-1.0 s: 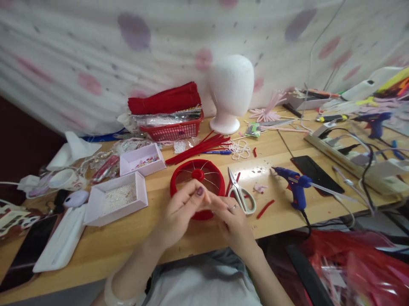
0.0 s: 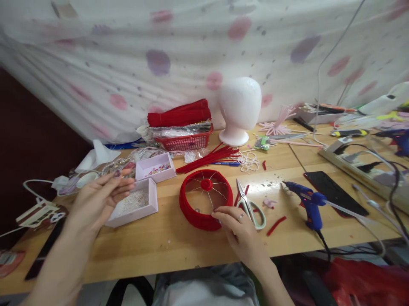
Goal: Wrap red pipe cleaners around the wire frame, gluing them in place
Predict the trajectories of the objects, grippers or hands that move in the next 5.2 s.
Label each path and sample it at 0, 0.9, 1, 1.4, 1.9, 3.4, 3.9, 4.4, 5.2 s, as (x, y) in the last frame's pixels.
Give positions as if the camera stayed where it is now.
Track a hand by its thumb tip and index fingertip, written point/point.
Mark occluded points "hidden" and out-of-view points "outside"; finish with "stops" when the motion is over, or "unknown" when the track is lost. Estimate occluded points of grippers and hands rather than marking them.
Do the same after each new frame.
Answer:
wire frame wrapped in red pipe cleaners: (206, 199) (206, 200) (206, 200) (204, 199) (204, 198) (199, 200) (199, 200) (198, 200) (194, 201)
blue hot glue gun: (309, 200) (309, 200) (309, 200) (309, 200) (309, 200) (309, 200) (314, 198) (289, 213) (225, 250)
right hand: (227, 218)/(213, 215) (227, 219)/(219, 217) (226, 219)/(218, 218) (227, 221)/(220, 221) (229, 219)/(221, 221) (310, 213)/(331, 222) (301, 191)/(303, 201) unknown

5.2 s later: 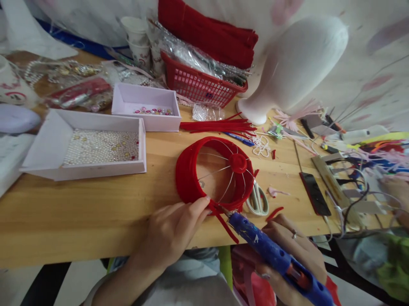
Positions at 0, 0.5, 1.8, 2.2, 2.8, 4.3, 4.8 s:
blue hot glue gun: (278, 258) (277, 255) (275, 252) (335, 208) (315, 198) stops
left hand: (204, 211)/(208, 200) (204, 212)/(209, 201) (205, 211)/(207, 199) (204, 209)/(205, 198) (206, 207)/(206, 198) (205, 207)/(210, 196) (202, 204)/(209, 190)
right hand: (255, 262)/(259, 248) (254, 263)/(259, 248) (249, 252)/(252, 234) (337, 199)/(308, 203) (313, 215)/(316, 234) (257, 206)/(238, 199) (246, 199)/(233, 199)

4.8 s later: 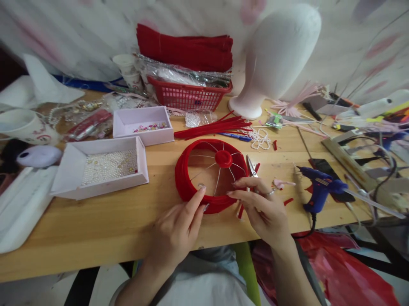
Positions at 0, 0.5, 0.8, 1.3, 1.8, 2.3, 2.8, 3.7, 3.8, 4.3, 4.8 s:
wire frame wrapped in red pipe cleaners: (212, 175) (219, 181) (219, 179) (220, 177) stops
blue hot glue gun: (321, 184) (321, 184) (321, 184) (321, 184) (321, 184) (324, 186) (339, 261) (290, 250) (290, 250) (292, 248) (293, 247)
left hand: (199, 205)/(203, 190) (189, 200)/(193, 183) (188, 199)/(197, 182) (209, 211)/(215, 195) (216, 208)/(217, 197) (214, 209)/(214, 196) (215, 209)/(211, 195) (215, 210)/(213, 197) stops
right hand: (243, 195)/(228, 196) (234, 212)/(221, 207) (234, 212)/(220, 208) (234, 212)/(220, 208) (274, 208)/(267, 204) (305, 186)/(317, 194) (296, 258)/(288, 248) (268, 242)/(272, 246) (268, 242)/(272, 246) (266, 240)/(271, 244) (270, 237)/(271, 241)

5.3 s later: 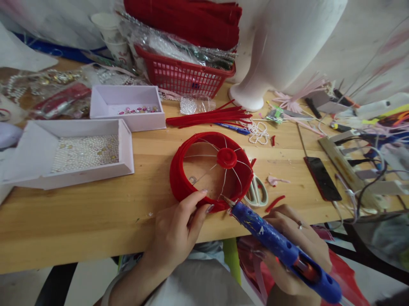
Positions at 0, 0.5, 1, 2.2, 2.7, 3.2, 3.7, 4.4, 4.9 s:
wire frame wrapped in red pipe cleaners: (212, 172) (211, 171) (215, 173) (214, 171) (214, 170) (215, 170) (216, 169) (212, 176) (211, 181)
blue hot glue gun: (284, 250) (288, 256) hidden (318, 188) stops
left hand: (206, 207)/(204, 193) (205, 206)/(204, 192) (205, 202)/(203, 194) (207, 202)/(203, 193) (207, 203)/(204, 190) (207, 203)/(205, 191) (205, 203)/(204, 193) (206, 201)/(208, 193) (205, 197)/(205, 190)

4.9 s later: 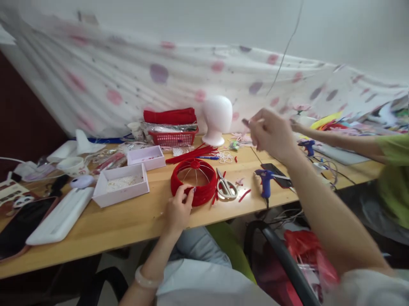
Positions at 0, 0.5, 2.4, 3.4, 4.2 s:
left hand: (192, 190)/(192, 189) (192, 190)/(192, 188) (189, 193)/(192, 193) (179, 195)/(179, 210) (185, 194)/(191, 186)
right hand: (238, 121)/(249, 128) (282, 83)/(273, 117) (202, 188)/(201, 180) stops

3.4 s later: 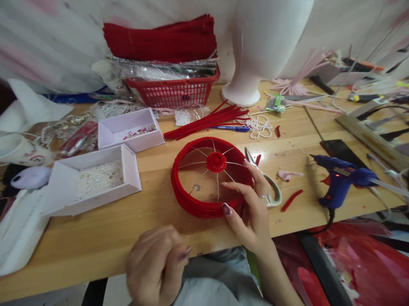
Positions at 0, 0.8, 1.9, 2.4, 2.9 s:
left hand: (181, 245)/(182, 260) (194, 218)/(205, 204) unknown

